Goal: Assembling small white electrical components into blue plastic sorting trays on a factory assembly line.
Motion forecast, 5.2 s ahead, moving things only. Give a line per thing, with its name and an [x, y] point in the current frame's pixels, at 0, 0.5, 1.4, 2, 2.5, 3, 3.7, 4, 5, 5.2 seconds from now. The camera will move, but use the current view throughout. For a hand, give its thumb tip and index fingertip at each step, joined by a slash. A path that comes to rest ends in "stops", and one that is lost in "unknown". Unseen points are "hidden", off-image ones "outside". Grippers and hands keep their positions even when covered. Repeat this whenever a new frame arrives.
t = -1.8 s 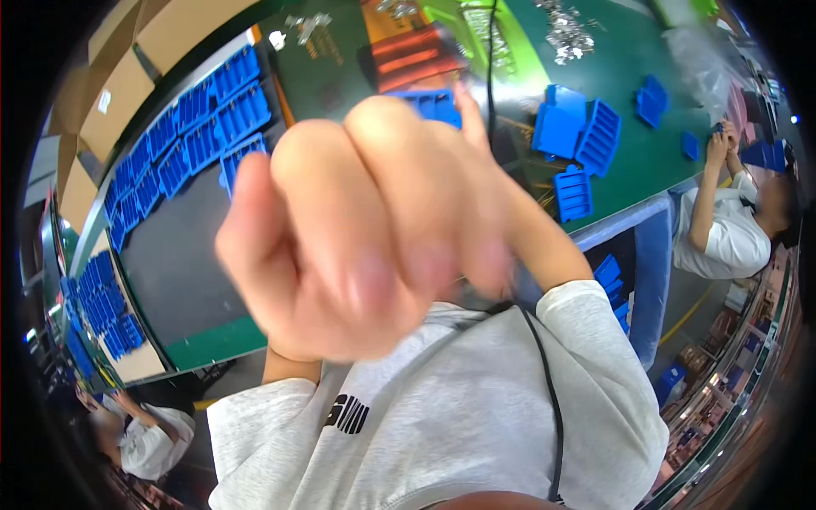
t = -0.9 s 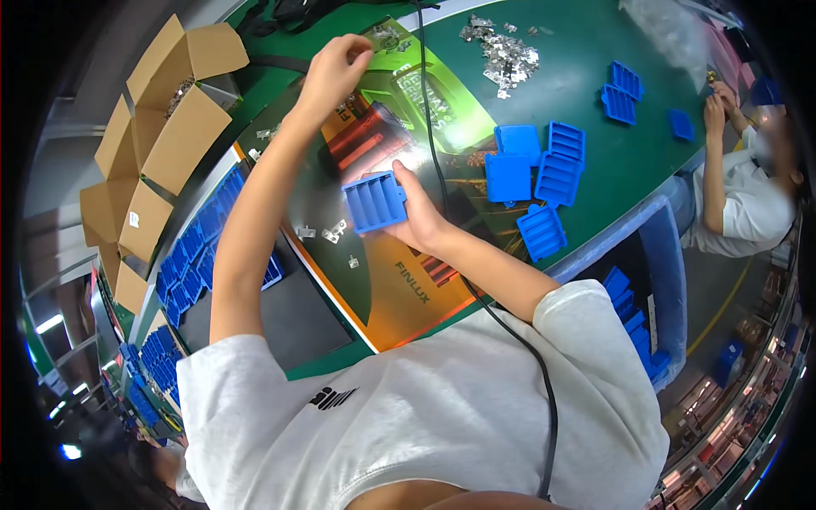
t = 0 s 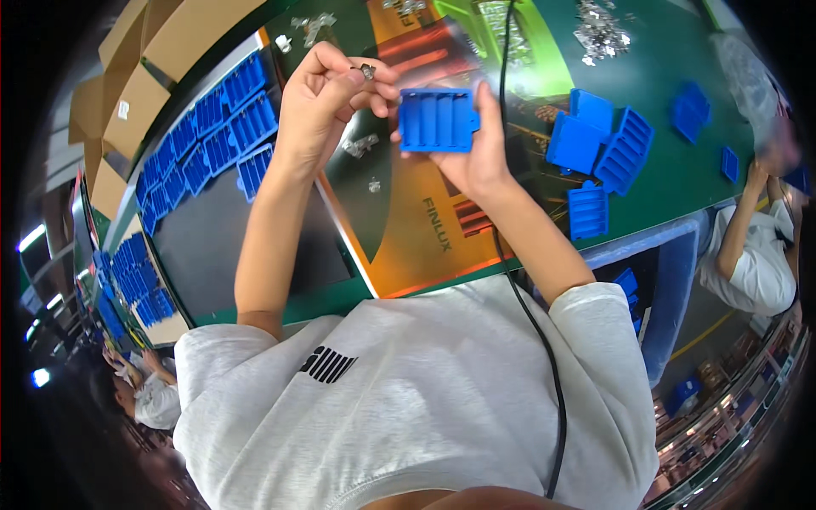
blue plastic battery tray: [436, 121] [444, 122] [420, 139] [420, 138] [411, 142] [410, 140] [421, 137] [424, 144] [429, 117] [429, 116]
small metal spring contact: [367, 71] [358, 126] hidden hidden hidden hidden hidden hidden hidden hidden
left hand: [358, 70]/[352, 70] [356, 123]/[345, 124] [415, 130]/[405, 121] [430, 130]/[416, 118] [424, 138]/[406, 114] [407, 117]/[404, 106] [413, 121]/[408, 105] [417, 129]/[411, 113] [309, 35]/[309, 27] [322, 39]/[318, 32]
right hand: [492, 79]/[409, 93] [500, 82]/[415, 89] [457, 102]/[408, 102] [444, 108]/[410, 102] [438, 111]/[399, 117] [437, 100]/[394, 117] [445, 109]/[410, 119] [442, 116]/[419, 120] [452, 94]/[414, 97] [451, 94]/[415, 98]

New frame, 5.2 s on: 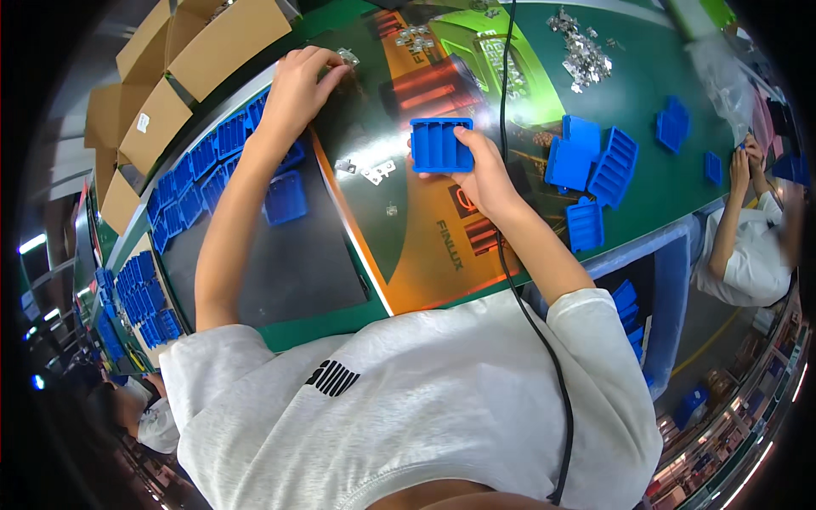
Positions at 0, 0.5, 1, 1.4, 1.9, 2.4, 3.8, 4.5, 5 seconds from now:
blue plastic battery tray: [441, 145] [435, 146] [426, 148] [425, 148] [434, 157] [432, 165] [467, 129] [429, 162] [417, 174]
small metal contact plate: hidden [396, 118] hidden hidden hidden hidden hidden hidden [374, 179]
left hand: [343, 71]/[339, 65] [390, 118]/[394, 107] [413, 133]/[424, 119] [420, 133]/[430, 118] [421, 135]/[419, 128] [422, 150]/[418, 139] [446, 315]/[454, 292] [357, 227]/[359, 211] [361, 182]/[368, 167]
right hand: [461, 125]/[427, 129] [453, 129]/[421, 135] [442, 137]/[419, 137] [440, 137]/[417, 136] [441, 139]/[426, 138] [431, 152]/[430, 147] [489, 97]/[461, 112] [444, 120]/[404, 139] [426, 147]/[406, 154]

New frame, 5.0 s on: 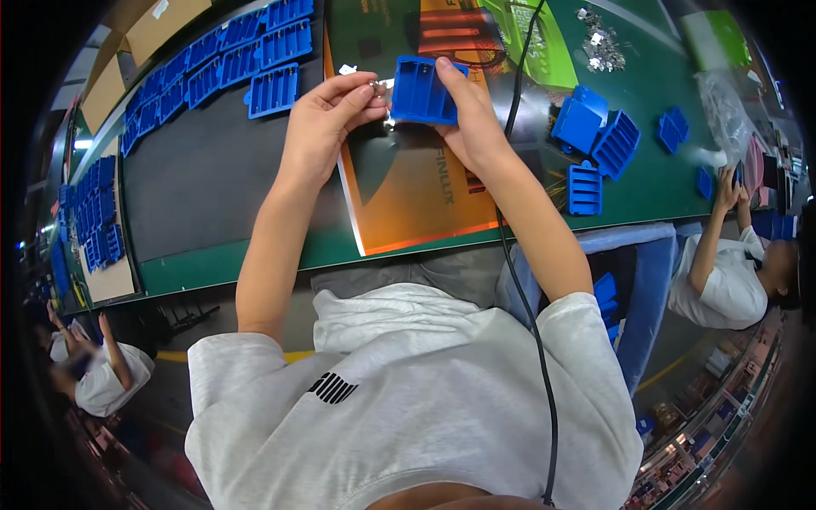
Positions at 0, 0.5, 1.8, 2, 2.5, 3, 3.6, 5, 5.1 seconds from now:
blue plastic battery tray: [427, 91] [406, 112] [395, 104] [393, 108] [394, 104] [392, 110] [393, 118] [650, 174] [654, 190]
left hand: [367, 85]/[376, 76] [367, 95]/[370, 86] [361, 97]/[377, 92] [361, 99]/[378, 94] [357, 92]/[376, 96] [358, 90]/[373, 97] [369, 111]/[374, 98] [284, 144]/[310, 184] [325, 233]/[336, 250]
right hand: [447, 61]/[419, 73] [413, 87]/[398, 105] [399, 122]/[398, 79] [403, 127]/[396, 86] [397, 125]/[396, 85] [385, 135]/[388, 91] [381, 149]/[387, 103] [669, 181]/[642, 163] [673, 197]/[650, 180]

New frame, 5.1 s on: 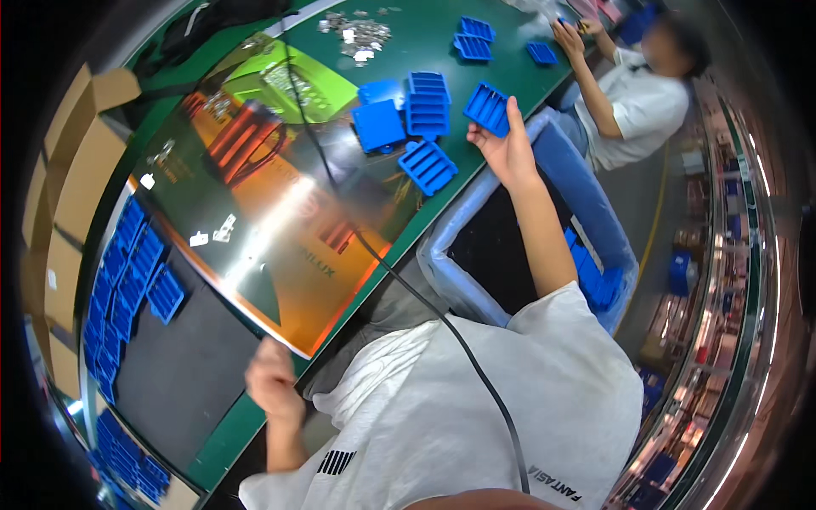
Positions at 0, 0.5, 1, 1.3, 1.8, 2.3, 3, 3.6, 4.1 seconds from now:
blue plastic battery tray: [490, 110] [505, 81] [512, 56] stops
left hand: [264, 374]/[286, 376] [325, 386]/[323, 375] [326, 380]/[324, 370] [326, 386]/[323, 376] [337, 382]/[336, 372] [336, 372]/[337, 365] [322, 396]/[323, 396] [522, 284]/[537, 281] [580, 238]/[615, 228]
right hand: [513, 98]/[483, 103] [527, 83]/[508, 80] [533, 76]/[530, 74] [306, 302]/[292, 285] outside [688, 358]/[708, 333] outside [660, 83]/[658, 54] [682, 137]/[696, 88]

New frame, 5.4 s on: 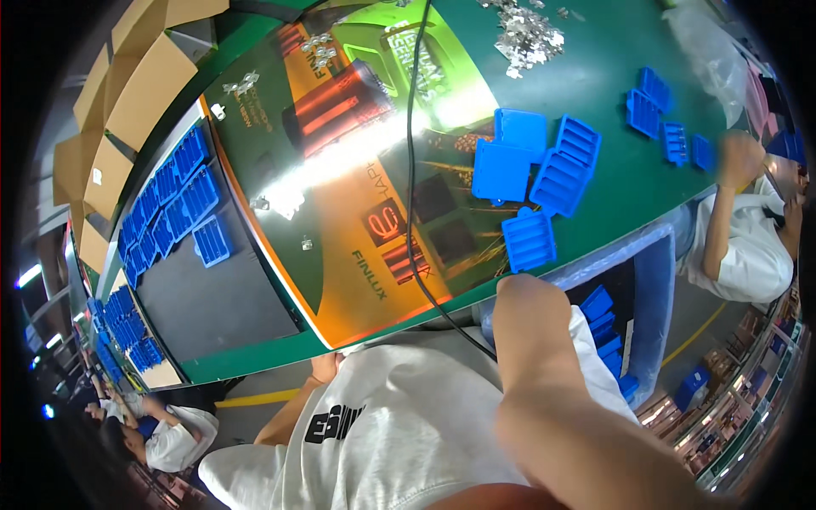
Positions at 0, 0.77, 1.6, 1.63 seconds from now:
right hand: [660, 399]/[713, 365] [649, 475]/[715, 451] [664, 486]/[739, 448] [666, 479]/[742, 437]

